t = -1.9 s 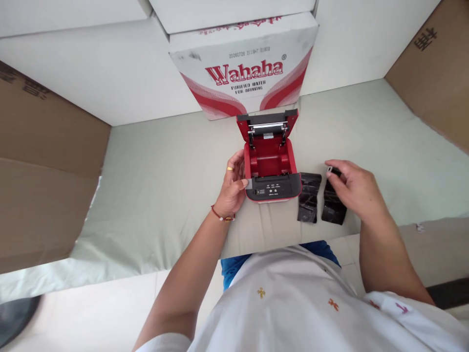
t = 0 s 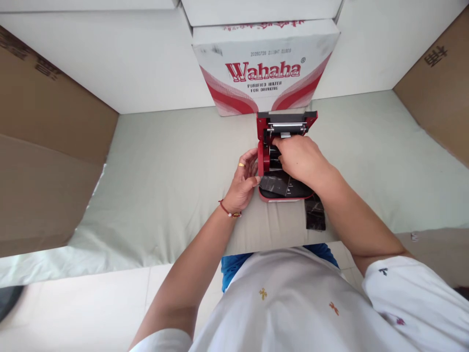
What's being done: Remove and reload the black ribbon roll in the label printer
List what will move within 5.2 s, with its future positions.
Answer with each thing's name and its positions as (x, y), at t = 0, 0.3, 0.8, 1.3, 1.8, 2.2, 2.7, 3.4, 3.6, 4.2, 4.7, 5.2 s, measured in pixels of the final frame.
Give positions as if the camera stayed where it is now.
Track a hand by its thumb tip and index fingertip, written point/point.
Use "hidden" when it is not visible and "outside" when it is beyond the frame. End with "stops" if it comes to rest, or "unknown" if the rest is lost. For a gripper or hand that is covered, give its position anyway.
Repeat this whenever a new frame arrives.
black ribbon roll with white core: (277, 161) (277, 161) (282, 164) (280, 166) (283, 185) (280, 186) (280, 184) (280, 184) (278, 163) (313, 156) (347, 179) (347, 178)
black ribbon roll with white core: (315, 208) (315, 208) (315, 208) (315, 208) (315, 208) (315, 208) (315, 208) (315, 208) (315, 208) (315, 208) (315, 208) (322, 193)
left hand: (262, 180)/(257, 151) (262, 180)/(257, 151) (265, 195)/(266, 181) (279, 205)/(289, 202) (281, 204)/(297, 203) (281, 204)/(300, 203) (257, 176)/(249, 150) (264, 181)/(251, 144) (264, 181)/(254, 145) stops
right hand: (283, 154)/(272, 150) (277, 161)/(267, 153) (297, 206)/(280, 196) (308, 150)/(297, 119) (301, 174)/(286, 172) (305, 179)/(289, 175) (300, 201)/(281, 200) (300, 169)/(281, 169) (289, 159)/(287, 159) (315, 164)/(307, 152) (341, 177)/(335, 171) (323, 194)/(314, 189)

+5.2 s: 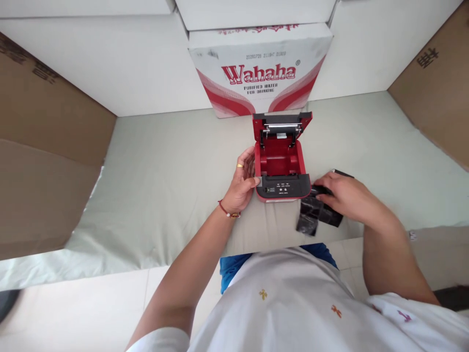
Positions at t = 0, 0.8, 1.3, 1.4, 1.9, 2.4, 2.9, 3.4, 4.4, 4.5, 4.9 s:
black ribbon roll with white core: (320, 193) (273, 162) (272, 166) (275, 162) (283, 185) (281, 184) (278, 184) (278, 184) (344, 187) (328, 190) (307, 210)
left hand: (260, 180)/(254, 148) (262, 180)/(256, 149) (274, 195)/(283, 180) (276, 197)/(285, 185) (281, 197)/(295, 196) (281, 200)/(293, 199) (261, 179)/(241, 142) (263, 184)/(248, 144) (262, 182)/(255, 147) stops
right hand: (321, 194)/(312, 189) (288, 157)/(282, 156) (275, 154)/(270, 157) (294, 122)/(284, 126) (305, 167)/(286, 166) (306, 174)/(289, 174) (305, 202)/(277, 202) (301, 174)/(280, 176) (341, 191)/(337, 189) (329, 191)/(325, 189) (340, 180)/(335, 173)

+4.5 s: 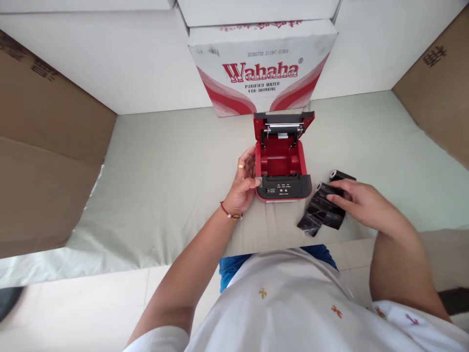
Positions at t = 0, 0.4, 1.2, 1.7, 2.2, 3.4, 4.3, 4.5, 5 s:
black ribbon roll with white core: (343, 177) (342, 180) (279, 162) (277, 155) (277, 160) (277, 166) (279, 185) (279, 185) (276, 181)
black ribbon roll with white core: (329, 192) (298, 221) stops
left hand: (262, 183)/(255, 148) (261, 183)/(255, 150) (263, 182)/(256, 150) (261, 182)/(256, 150) (262, 182)/(255, 150) (278, 203)/(290, 198) (277, 205)/(287, 201) (268, 202)/(276, 191) (258, 183)/(247, 154)
right hand: (331, 192)/(326, 190) (342, 181)/(336, 174) (286, 163)/(277, 160) (283, 161)/(278, 151) (286, 157)/(276, 152) (306, 144)/(301, 105) (299, 177)/(289, 175) (299, 175)/(289, 171) (297, 203)/(281, 193)

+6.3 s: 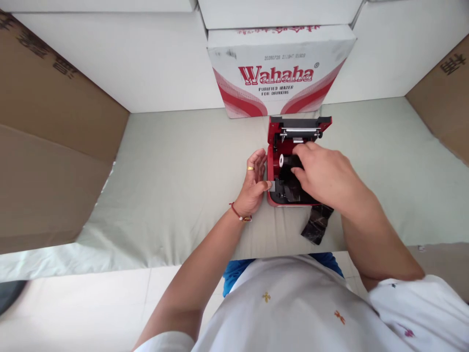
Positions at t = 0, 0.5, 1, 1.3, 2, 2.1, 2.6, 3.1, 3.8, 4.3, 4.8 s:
black ribbon roll with white core: (291, 162) (371, 185) (366, 191) stops
black ribbon roll with white core: (319, 218) (319, 218) (330, 199) (353, 208) (289, 167) (283, 173) (299, 168) (295, 168) (293, 190) stops
left hand: (272, 186)/(262, 152) (271, 185)/(263, 152) (272, 183)/(264, 154) (273, 184)/(266, 154) (275, 184)/(267, 154) (275, 183)/(267, 154) (277, 203)/(284, 191) (286, 204)/(300, 204) (284, 206)/(299, 204) (268, 185)/(256, 161) (273, 186)/(251, 146)
right hand: (296, 167)/(292, 161) (359, 182)/(361, 183) (323, 198)/(317, 191) (343, 211)/(324, 198) (288, 163)/(280, 158) (290, 177)/(279, 171) (311, 210)/(297, 201) (329, 156)/(311, 141) (318, 176)/(307, 172) (308, 205)/(291, 195) (312, 212)/(293, 211)

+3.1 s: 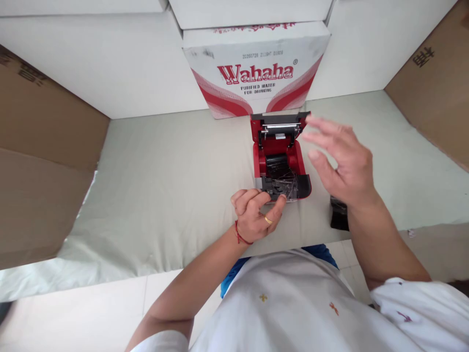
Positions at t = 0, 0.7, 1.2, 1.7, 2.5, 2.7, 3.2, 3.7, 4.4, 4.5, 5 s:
black ribbon roll with white core: (339, 210) (339, 210) (339, 210) (339, 210) (339, 210) (339, 210) (342, 179) (366, 208) (274, 161) (273, 161) (275, 166)
black ribbon roll with white core: (277, 164) (277, 186) (277, 186) (277, 186) (273, 166) (292, 165) (306, 211) stops
left hand: (274, 200)/(287, 199) (273, 203)/(285, 199) (255, 183)/(242, 160) (259, 184)/(237, 145) (257, 183)/(252, 151) (257, 182)/(253, 151) (255, 181)/(253, 153) (256, 181)/(252, 153) (258, 183)/(253, 153) (258, 182)/(252, 153) (258, 202)/(271, 195)
right hand: (308, 151)/(290, 136) (303, 170)/(293, 168) (294, 200)/(275, 191) (297, 206)/(278, 206) (273, 161)/(274, 165) (294, 175)/(286, 167) (329, 176)/(322, 168) (341, 196)/(334, 182) (279, 161)/(269, 157) (276, 159)/(266, 156) (301, 201)/(283, 195)

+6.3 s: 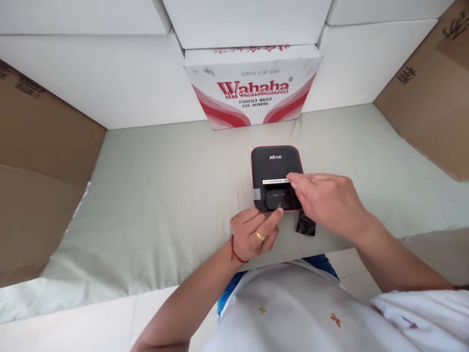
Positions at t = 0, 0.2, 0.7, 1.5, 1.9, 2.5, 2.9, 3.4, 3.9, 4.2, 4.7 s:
black ribbon roll with white core: (278, 198) (278, 197) (278, 197) (272, 173) (270, 172) (350, 181) (336, 181) stops
black ribbon roll with white core: (306, 224) (306, 224) (306, 224) (306, 224) (306, 224) (306, 224) (318, 192) (308, 176) (277, 173) (275, 175) (280, 194)
left hand: (271, 218)/(287, 206) (256, 203)/(254, 186) (260, 195)/(237, 155) (249, 182)/(226, 187) (244, 172)/(220, 188) (246, 174)/(224, 187) (252, 181)/(236, 172) (236, 166)/(228, 193) (273, 211)/(275, 198) (283, 217)/(278, 204) (276, 209)/(289, 205)
right hand: (299, 184)/(289, 184) (299, 191)/(283, 182) (298, 218)/(283, 215) (276, 168)/(271, 169) (274, 172)/(271, 173) (343, 181)/(342, 176) (314, 194)/(306, 187) (300, 182)/(283, 174) (281, 170)/(271, 166) (276, 157)/(263, 159) (301, 179)/(283, 181)

